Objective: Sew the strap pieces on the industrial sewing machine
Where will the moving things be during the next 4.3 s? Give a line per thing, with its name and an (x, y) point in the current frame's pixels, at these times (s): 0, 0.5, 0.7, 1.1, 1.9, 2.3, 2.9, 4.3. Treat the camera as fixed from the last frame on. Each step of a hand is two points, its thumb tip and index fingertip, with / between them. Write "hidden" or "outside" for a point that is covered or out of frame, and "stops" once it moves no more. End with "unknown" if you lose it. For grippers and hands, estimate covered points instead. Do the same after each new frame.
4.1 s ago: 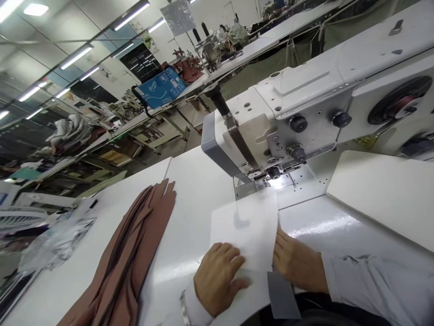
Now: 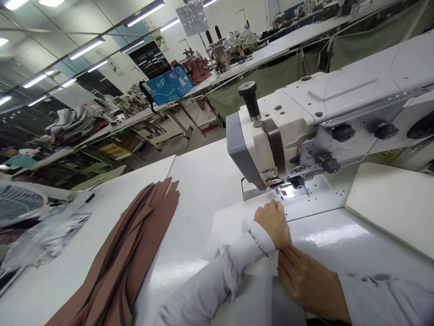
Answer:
gray-backed brown strap piece: (286, 285) (282, 271) (280, 259) (280, 250) (283, 248) (280, 238) (279, 220) (278, 204)
thin white backing sheet: (239, 232) (236, 221) (238, 216) (239, 212) (238, 203) (240, 203) (238, 192) (240, 173)
left hand: (287, 230)/(280, 206) (272, 226)/(278, 204) (270, 222)/(278, 203) (273, 217)/(278, 204) (277, 203)/(278, 202) (277, 206)/(280, 206) (275, 202)/(277, 196) (285, 204)/(274, 194)
right hand: (282, 272)/(272, 260) (281, 265)/(273, 254) (281, 263)/(273, 253) (280, 253)/(271, 244) (280, 241)/(269, 236) (283, 248)/(275, 247) (286, 241)/(277, 242) (280, 232)/(276, 224)

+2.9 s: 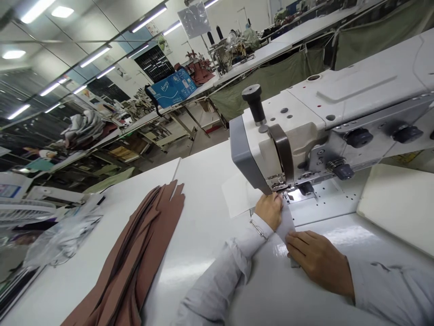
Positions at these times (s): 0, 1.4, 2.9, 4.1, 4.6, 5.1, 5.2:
gray-backed brown strap piece: (285, 225) (284, 208) (272, 206) stops
thin white backing sheet: (243, 196) (244, 177) (252, 187) stops
gray-backed brown strap piece: hidden hidden (104, 294) (232, 301) (272, 318) (298, 309) (303, 304)
left hand: (281, 206)/(283, 200) (292, 208)/(280, 197) (96, 279)/(86, 281) unknown
right hand: (294, 249)/(285, 248) (288, 238)/(283, 229) unknown

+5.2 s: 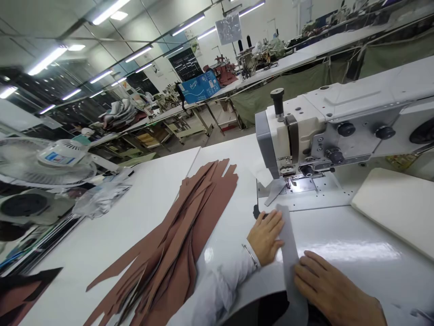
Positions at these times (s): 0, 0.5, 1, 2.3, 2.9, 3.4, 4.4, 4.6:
gray-backed brown strap piece: (290, 263) (300, 247) (294, 242) (293, 245) (291, 243) (293, 274) (294, 278) (294, 279)
thin white backing sheet: hidden hidden hidden hidden hidden outside (270, 226) (261, 222)
left hand: (283, 243)/(287, 223) (289, 207)/(292, 195) (286, 203)/(289, 191) (289, 202)/(289, 192) (288, 197)/(287, 190) (402, 247)/(413, 223) (277, 256)/(275, 242) (290, 219)/(291, 202)
right hand: (306, 284)/(291, 279) (305, 233)/(286, 222) (298, 227)/(282, 216) (293, 239)/(281, 230) (291, 242)/(279, 230) (287, 254)/(288, 254) unknown

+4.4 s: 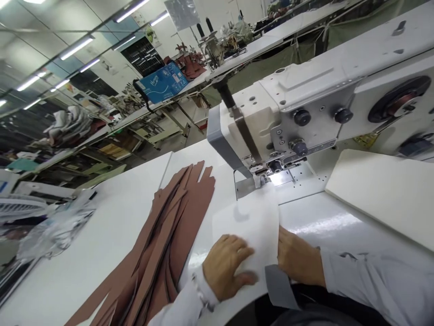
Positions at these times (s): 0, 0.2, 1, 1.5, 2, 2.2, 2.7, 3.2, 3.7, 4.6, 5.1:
gray-backed brown strap piece: (279, 280) (279, 281) (280, 272) (280, 271) (280, 274) (281, 274) (280, 272) (276, 266) (275, 257) (271, 253) (271, 247)
thin white backing sheet: (250, 231) (241, 228) (233, 242) (233, 241) (233, 243) (233, 244) (234, 244) (236, 241) (237, 226) (231, 219) (230, 209)
left hand: (259, 263)/(257, 247) (271, 218)/(270, 200) (272, 236)/(272, 216) (271, 236)/(272, 217) (273, 236)/(273, 218) (274, 235)/(273, 218) (274, 237)/(272, 219) (276, 238)/(272, 219) (271, 221)/(267, 204) (260, 218)/(267, 201) (260, 217)/(267, 195)

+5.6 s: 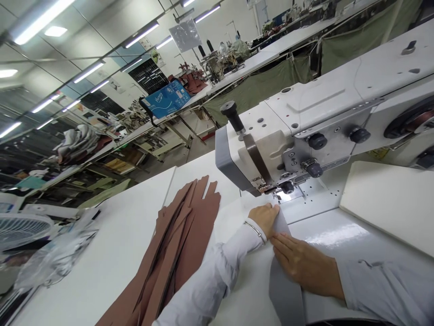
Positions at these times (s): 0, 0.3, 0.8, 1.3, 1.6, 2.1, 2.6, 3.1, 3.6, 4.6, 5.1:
gray-backed brown strap piece: (285, 267) (283, 266) (284, 261) (283, 253) (283, 251) (281, 236) (277, 227) (277, 217) (273, 205) (265, 201) (260, 202)
thin white backing sheet: (241, 221) (239, 217) (240, 215) (238, 211) (236, 209) (233, 206) (233, 198) (225, 191) (224, 182) (228, 181) (231, 180)
left hand: (271, 230)/(278, 209) (272, 225)/(277, 207) (273, 215)/(276, 215) (276, 208)/(278, 212) (275, 209)/(278, 210) (276, 213)/(279, 204) (270, 204)/(274, 200) (277, 213)/(278, 206) (270, 200)/(271, 198) (258, 196)/(259, 191) (249, 192)/(251, 185)
right hand: (283, 260)/(271, 248) (281, 258)/(271, 247) (280, 259)/(270, 247) (278, 256)/(267, 244) (277, 253)/(266, 241) (289, 266)/(279, 269) (285, 264)/(277, 259) (282, 246)/(276, 239) (278, 229)/(271, 223) (279, 228)/(277, 231) (282, 227)/(281, 232)

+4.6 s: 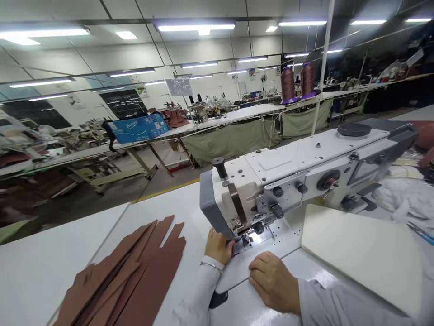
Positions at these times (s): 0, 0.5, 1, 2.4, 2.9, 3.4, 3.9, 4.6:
gray-backed brown strap piece: hidden hidden outside outside (251, 320) (256, 307) outside outside
left hand: (231, 241)/(233, 235) (222, 236)/(224, 228) outside outside (254, 298)/(258, 274) (252, 300)/(257, 282) (251, 263)/(250, 253) (252, 260)/(248, 248)
right hand: (252, 277)/(250, 282) (255, 276)/(254, 282) (258, 296)/(251, 287) outside outside outside outside/(248, 319) (255, 314)/(245, 303)

